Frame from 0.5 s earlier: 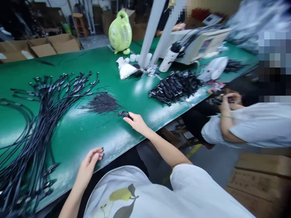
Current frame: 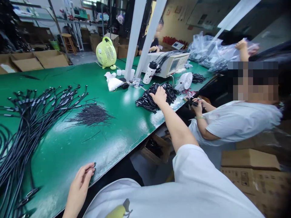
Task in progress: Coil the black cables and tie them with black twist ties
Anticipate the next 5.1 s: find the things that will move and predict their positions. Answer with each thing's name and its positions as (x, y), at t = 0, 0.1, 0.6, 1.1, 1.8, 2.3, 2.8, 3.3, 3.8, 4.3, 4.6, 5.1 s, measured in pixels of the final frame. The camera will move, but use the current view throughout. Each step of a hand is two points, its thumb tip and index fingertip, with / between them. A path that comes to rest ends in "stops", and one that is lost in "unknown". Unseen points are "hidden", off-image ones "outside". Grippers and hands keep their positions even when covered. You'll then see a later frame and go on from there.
black cable: hidden hidden (4, 154) outside (43, 167) (18, 162) (15, 191) (52, 181) (63, 173) (70, 193) (66, 184) (89, 190)
left hand: (92, 169)/(93, 165) (87, 173)/(90, 168) outside/(0, 178) outside (45, 185)/(56, 173) outside outside (43, 194)/(58, 185) (41, 184)/(59, 197) (71, 191)/(85, 199) (71, 184)/(77, 194) (93, 195)/(84, 199)
right hand: (152, 88)/(159, 86) (151, 91)/(160, 87) (96, 129)/(94, 129) outside (70, 175)/(78, 171) (90, 139)/(88, 139) (89, 132)/(88, 132) (70, 197)/(81, 190) (59, 160)/(67, 165) (57, 177)/(56, 192) (60, 179)/(61, 170) (93, 200)/(101, 193)

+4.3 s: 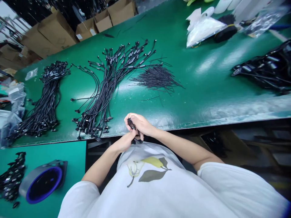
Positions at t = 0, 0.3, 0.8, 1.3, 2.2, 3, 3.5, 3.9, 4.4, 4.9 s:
black cable: (134, 129) (132, 123) (143, 136) (140, 139) (125, 114) (138, 129) (142, 128) (136, 117) (138, 120) (138, 119)
left hand: (135, 129)/(141, 139) (136, 124)/(137, 133) (145, 140)/(139, 139) (142, 140)/(143, 147) (127, 114)/(129, 117) (141, 129)/(137, 136) (145, 131)/(143, 135) (136, 118)/(137, 124) (140, 121)/(141, 126) (140, 119)/(143, 123)
right hand: (130, 115)/(126, 124) (130, 117)/(129, 113) (145, 143)/(151, 143) (143, 137)/(144, 138) (128, 133)/(129, 124) (140, 131)/(138, 127) (144, 129)/(145, 129) (170, 80)/(164, 81) (166, 83)/(163, 85) (170, 83)/(168, 84)

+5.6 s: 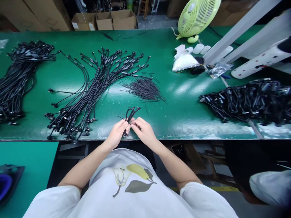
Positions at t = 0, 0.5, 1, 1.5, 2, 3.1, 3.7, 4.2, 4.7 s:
black cable: (129, 121) (120, 139) (122, 115) (116, 122) (121, 119) (138, 121) (148, 116) hidden hidden
left hand: (130, 122)/(134, 120) (128, 135)/(124, 137) (122, 128)/(126, 120) (109, 114)/(125, 124) (125, 125)/(125, 117) (135, 125)/(133, 133) (146, 131)/(144, 125) (135, 133)/(140, 130) (61, 120)/(58, 114)
right hand: (132, 125)/(131, 127) (125, 137)/(125, 135) (123, 123)/(124, 125) (122, 122)/(123, 125) (124, 119)/(125, 124) (134, 115)/(133, 116) (147, 114)/(140, 125) (196, 106)/(194, 103) (163, 106)/(160, 95)

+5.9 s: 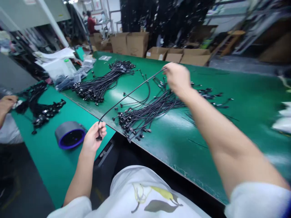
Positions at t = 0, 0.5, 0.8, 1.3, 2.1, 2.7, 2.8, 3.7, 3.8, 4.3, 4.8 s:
black cable: (130, 94) (166, 141) (174, 155) (170, 130) (185, 147) (186, 153) (183, 155) (182, 173) (181, 171) (182, 170) (187, 169)
left hand: (100, 124)/(100, 129) (164, 140)/(166, 144) (170, 140)/(172, 147) (153, 123)/(158, 122) (185, 146)/(183, 156) (181, 155)/(174, 162) (181, 157)/(175, 163) (196, 174)/(186, 180) (195, 171)/(187, 180) (196, 172)/(185, 178) (200, 168)/(189, 173)
right hand: (166, 68)/(164, 70) (170, 144)/(176, 146) (213, 142)/(209, 143) (236, 148)/(221, 143) (190, 141)/(186, 145) (202, 151)/(185, 150) (199, 152)/(182, 145) (184, 178)/(186, 174) (187, 178)/(188, 175) (190, 173)/(189, 174) (199, 176)/(191, 170)

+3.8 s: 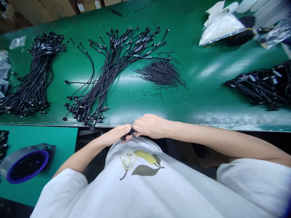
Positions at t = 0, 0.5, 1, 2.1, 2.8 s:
black cable: (129, 133) (134, 130) (132, 128) (127, 106) (134, 107)
left hand: (133, 128)/(135, 136) (139, 126)/(138, 134) (138, 122)/(137, 130) (128, 106)/(129, 113) (133, 108)/(134, 114)
right hand: (134, 135)/(139, 130) (139, 128)/(141, 128) (141, 128)/(137, 126) (167, 60)/(169, 59) (176, 64)/(174, 65)

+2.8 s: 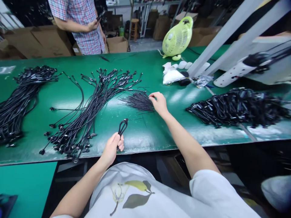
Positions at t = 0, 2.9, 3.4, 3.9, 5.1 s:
black cable: (121, 131) (108, 129) (107, 134) (104, 140) (115, 130)
left hand: (121, 133)/(122, 139) (108, 131)/(111, 131) unknown

